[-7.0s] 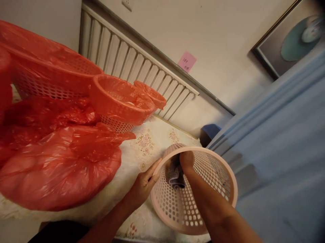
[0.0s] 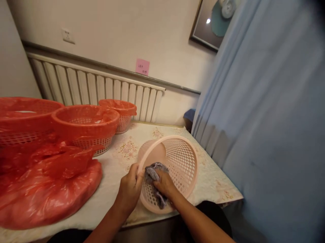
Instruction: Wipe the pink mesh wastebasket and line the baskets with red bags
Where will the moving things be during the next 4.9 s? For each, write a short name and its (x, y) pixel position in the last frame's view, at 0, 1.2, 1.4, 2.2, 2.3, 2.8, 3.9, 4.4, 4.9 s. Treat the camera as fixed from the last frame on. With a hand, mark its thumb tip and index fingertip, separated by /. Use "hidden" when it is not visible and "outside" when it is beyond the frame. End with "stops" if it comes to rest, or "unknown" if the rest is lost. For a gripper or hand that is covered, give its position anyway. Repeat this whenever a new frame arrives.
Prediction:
pink mesh wastebasket: (168, 173) (174, 179) (173, 178) (175, 180) (175, 178) (173, 179) (168, 173) stops
gray cleaning cloth: (156, 178) (150, 184) (149, 185) (181, 168) (176, 176) (164, 159) hidden (148, 171) (160, 175)
left hand: (143, 170)/(143, 169) (154, 165)/(156, 152) (151, 163)/(153, 152) (159, 160)/(161, 149) (159, 160)/(161, 149) (154, 161)/(156, 149) (147, 159)/(150, 148) (146, 162)/(149, 149) (144, 160)/(145, 148)

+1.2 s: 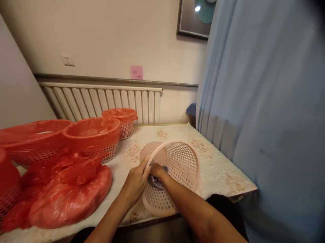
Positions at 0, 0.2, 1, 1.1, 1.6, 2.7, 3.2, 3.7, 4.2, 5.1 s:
pink mesh wastebasket: (170, 176) (169, 176) (170, 177) (170, 176) (168, 176) (164, 172) (164, 172) (164, 173) (168, 180) (167, 183)
gray cleaning cloth: (152, 183) (151, 184) (182, 165) (177, 173) (162, 158) hidden (152, 171) (156, 174) (159, 148) (173, 149)
left hand: (149, 166)/(152, 153) (146, 164)/(149, 153) (152, 160)/(155, 150) (152, 160)/(155, 150) (148, 162)/(151, 150) (143, 161)/(145, 150) (142, 163)/(145, 152) (140, 162)/(141, 151) (144, 170)/(147, 171) (142, 166)/(142, 161)

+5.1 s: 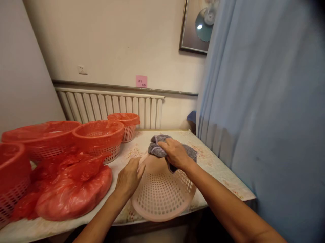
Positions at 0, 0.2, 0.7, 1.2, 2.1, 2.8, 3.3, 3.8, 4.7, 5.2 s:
pink mesh wastebasket: (164, 182) (161, 182) (156, 180) (161, 187) (151, 181) (148, 172) (148, 164) (138, 156) (150, 148) (150, 148)
gray cleaning cloth: (170, 150) (165, 149) (182, 170) (167, 152) (180, 170) (174, 182) (174, 183) (164, 182) (170, 157) (165, 172)
left hand: (142, 165)/(142, 161) (143, 160)/(145, 159) (133, 166)/(136, 163) (145, 161)/(146, 160) (128, 166)/(127, 161) (121, 162)/(122, 161) (131, 175)/(130, 164) (150, 182)/(146, 184) (161, 157)/(156, 161) (161, 157)/(157, 161)
right hand: (166, 149)/(159, 145) (159, 150)/(152, 146) (184, 160)/(185, 154) (163, 153)/(155, 148) (180, 162)/(178, 154) (176, 165)/(177, 162) (177, 162)/(178, 162) (167, 166)/(167, 163) (166, 157)/(168, 151) (164, 165)/(165, 161)

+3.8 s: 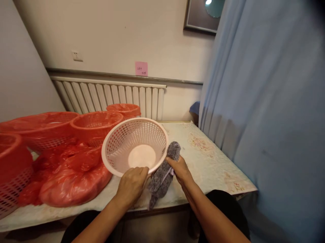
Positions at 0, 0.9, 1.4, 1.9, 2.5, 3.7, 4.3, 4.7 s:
pink mesh wastebasket: (136, 148) (149, 140) (148, 140) (149, 140) (149, 139) (150, 143) stops
gray cleaning cloth: (163, 175) (170, 149) (165, 163) (160, 168) (163, 159) (163, 175) (164, 174) hidden
left hand: (148, 174)/(145, 176) (160, 150)/(155, 153) (160, 149)/(156, 154) (161, 148)/(158, 152) (161, 148)/(162, 146) (167, 151)/(161, 155) (168, 152)/(161, 154) (153, 155)/(150, 153)
right hand: (166, 158)/(166, 156) (166, 149)/(169, 143) (164, 157)/(165, 153) (157, 166)/(159, 159) (162, 161)/(162, 155) (164, 161)/(163, 159) (163, 163)/(162, 162) unknown

